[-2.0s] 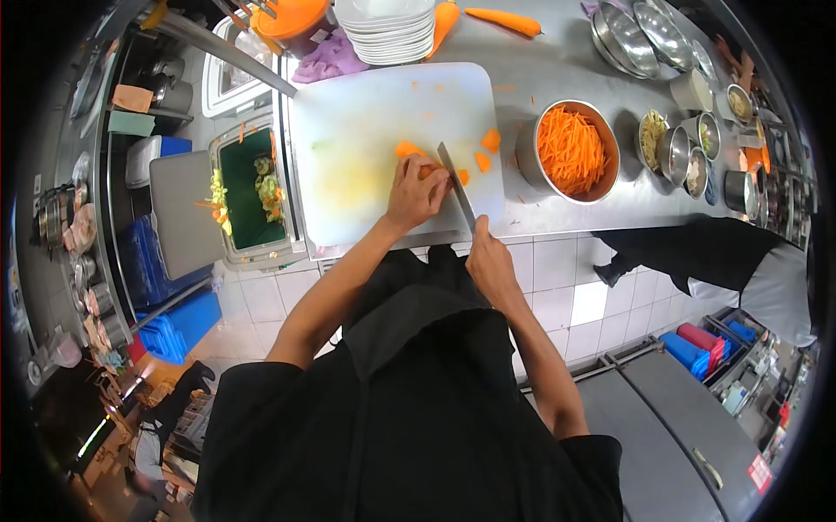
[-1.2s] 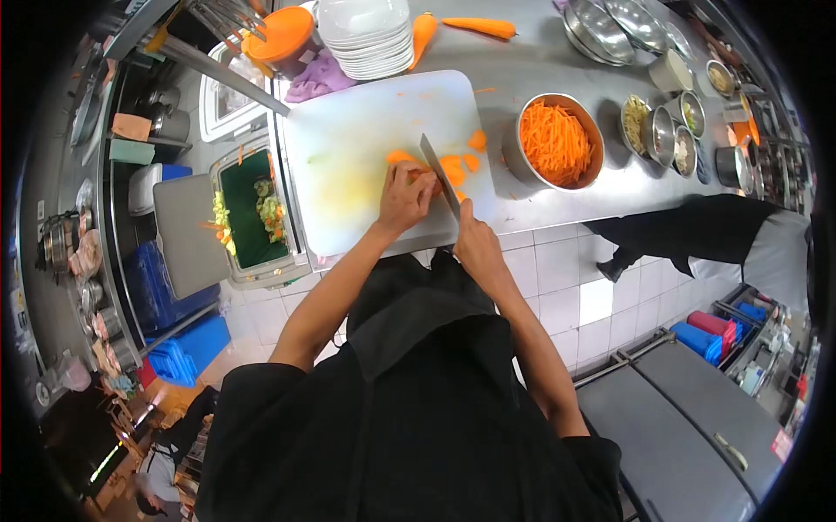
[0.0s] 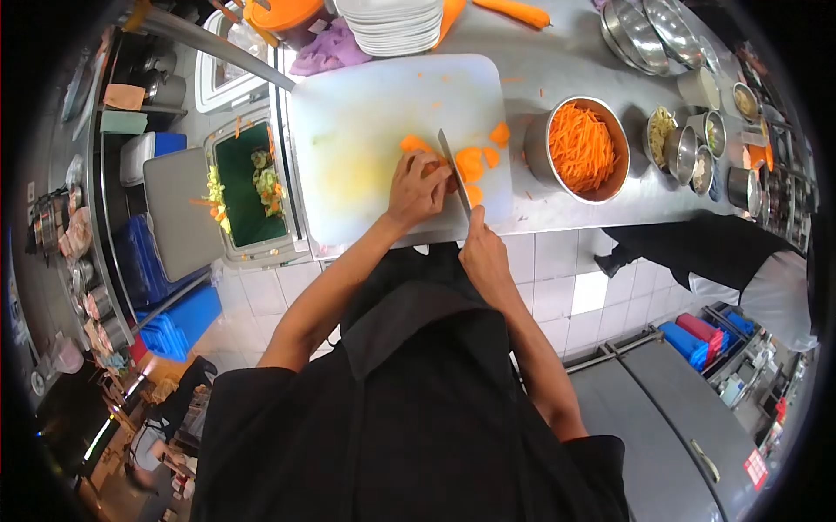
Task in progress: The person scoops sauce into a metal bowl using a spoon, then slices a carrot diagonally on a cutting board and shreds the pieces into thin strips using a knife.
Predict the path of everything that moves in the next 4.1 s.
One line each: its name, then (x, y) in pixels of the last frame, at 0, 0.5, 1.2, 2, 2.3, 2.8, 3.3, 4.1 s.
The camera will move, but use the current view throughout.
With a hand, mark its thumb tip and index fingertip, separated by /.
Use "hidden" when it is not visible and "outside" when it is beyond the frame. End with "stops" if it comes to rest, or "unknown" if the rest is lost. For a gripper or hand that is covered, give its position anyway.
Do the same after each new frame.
steel kitchen knife: (458, 181) (460, 188) (454, 179) (460, 189) (460, 180) (448, 166) (448, 170) (454, 188)
right hand: (473, 235)/(475, 216) (470, 235)/(476, 225) (468, 234)/(472, 213) (472, 252)/(478, 225) (474, 236)/(478, 214) (458, 218)/(463, 200) (456, 227)/(467, 190) (464, 251)/(470, 224)

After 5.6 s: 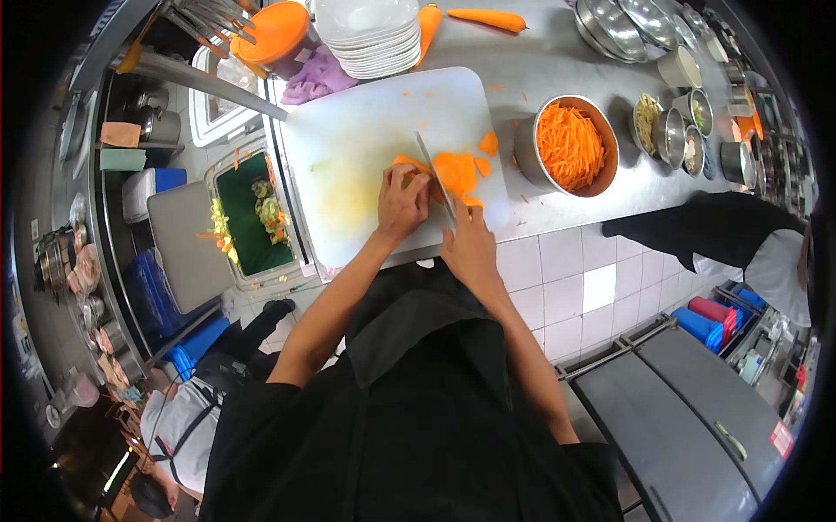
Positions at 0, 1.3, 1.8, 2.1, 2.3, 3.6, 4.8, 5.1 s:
steel kitchen knife: (438, 184) (441, 185) (449, 204) (439, 182) (444, 189) (426, 184) (433, 182) (441, 193)
right hand: (449, 230)/(457, 199) (451, 229)/(452, 194) (470, 270)/(473, 239) (453, 239)/(457, 221) (459, 250)/(463, 230) (427, 231)/(442, 208) (444, 227)/(453, 207) (457, 251)/(462, 226)

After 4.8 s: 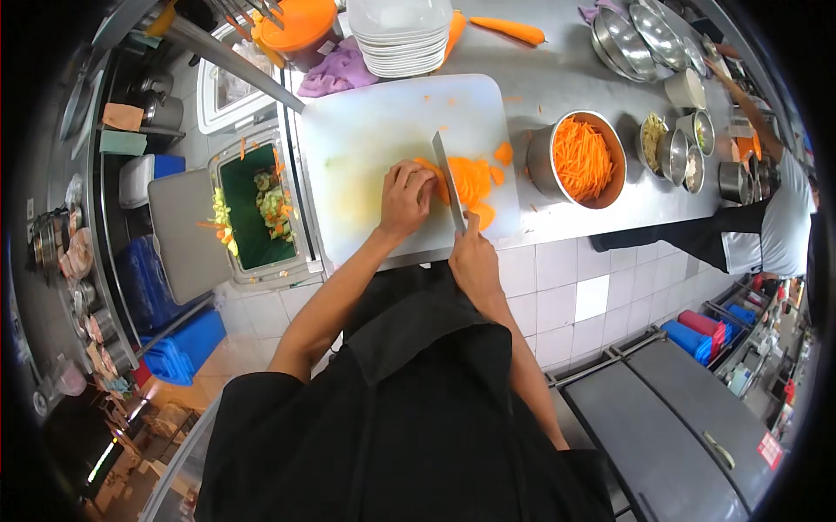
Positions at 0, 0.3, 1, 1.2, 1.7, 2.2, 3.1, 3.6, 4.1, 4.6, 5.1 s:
right hand: (459, 231)/(469, 211) (472, 254)/(478, 230) (459, 241)/(465, 225) (468, 246)/(471, 229) (460, 241)/(464, 226) (458, 250)/(463, 228) (469, 253)/(472, 230) (460, 237)/(465, 215) (467, 264)/(472, 239) (452, 231)/(455, 209) (456, 241)/(458, 218)

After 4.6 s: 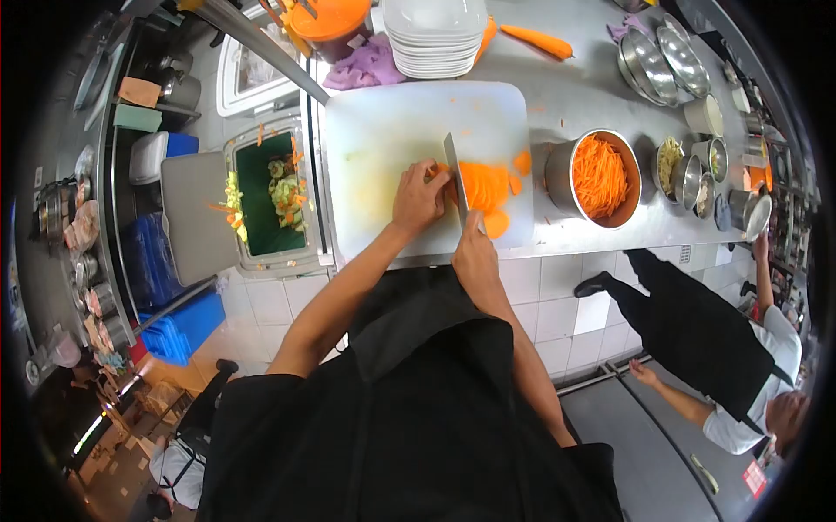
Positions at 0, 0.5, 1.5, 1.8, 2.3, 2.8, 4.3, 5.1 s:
right hand: (467, 236)/(472, 216) (470, 247)/(475, 225) (483, 253)/(486, 229) (466, 229)/(470, 207) (471, 236)/(477, 215) (482, 241)/(490, 217) (471, 245)/(478, 220) (474, 253)/(479, 229)

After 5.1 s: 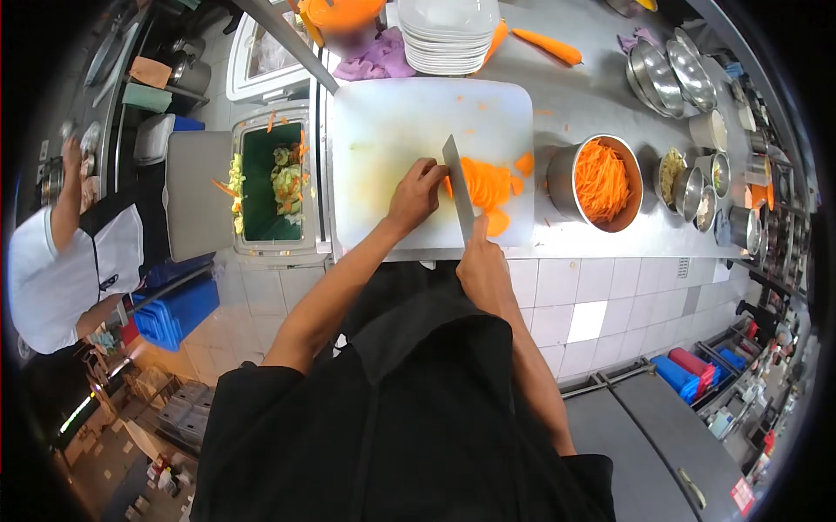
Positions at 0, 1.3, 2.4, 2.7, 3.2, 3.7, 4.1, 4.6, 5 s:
steel kitchen knife: (461, 191) (457, 182) (453, 180) (452, 209) (447, 204) (446, 206) (443, 202) (443, 182) (449, 190)
left hand: (439, 175)/(445, 169) (435, 172)/(442, 166) (446, 170)/(436, 167) (451, 162)/(434, 168) (446, 162)/(432, 164) (447, 162)/(432, 165) (443, 163)/(429, 165) (438, 167)/(432, 166) (431, 173)/(433, 169)
right hand: (473, 247)/(479, 224) (470, 239)/(477, 217) (466, 202)/(468, 213) (464, 200)/(467, 214) (455, 189)/(463, 192) (460, 166)/(481, 157) (449, 202)/(459, 204) (445, 224)/(457, 201) (457, 244)/(466, 230)

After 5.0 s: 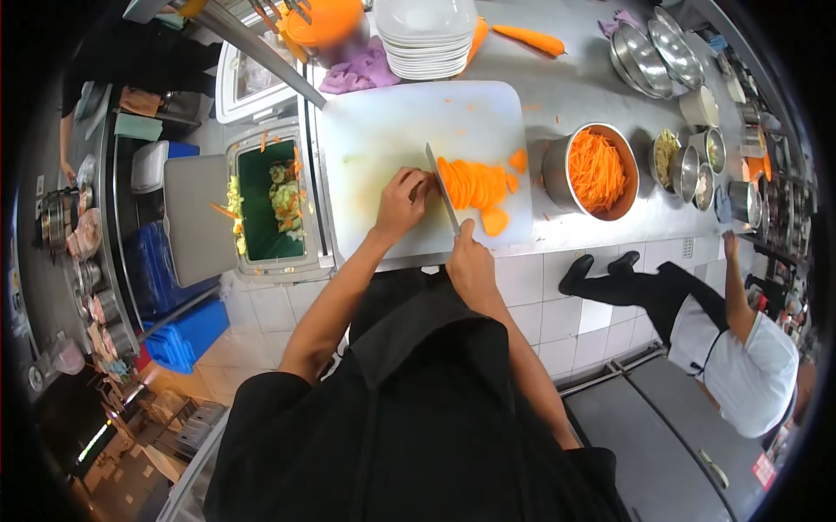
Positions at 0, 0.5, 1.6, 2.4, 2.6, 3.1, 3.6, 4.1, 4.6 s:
right hand: (457, 248)/(464, 232) (442, 227)/(446, 182) (468, 242)/(474, 224) (470, 246)/(477, 230) (468, 251)/(473, 233) (474, 262)/(477, 239) (467, 258)/(469, 235) (470, 260)/(473, 236) (460, 236)/(467, 222)

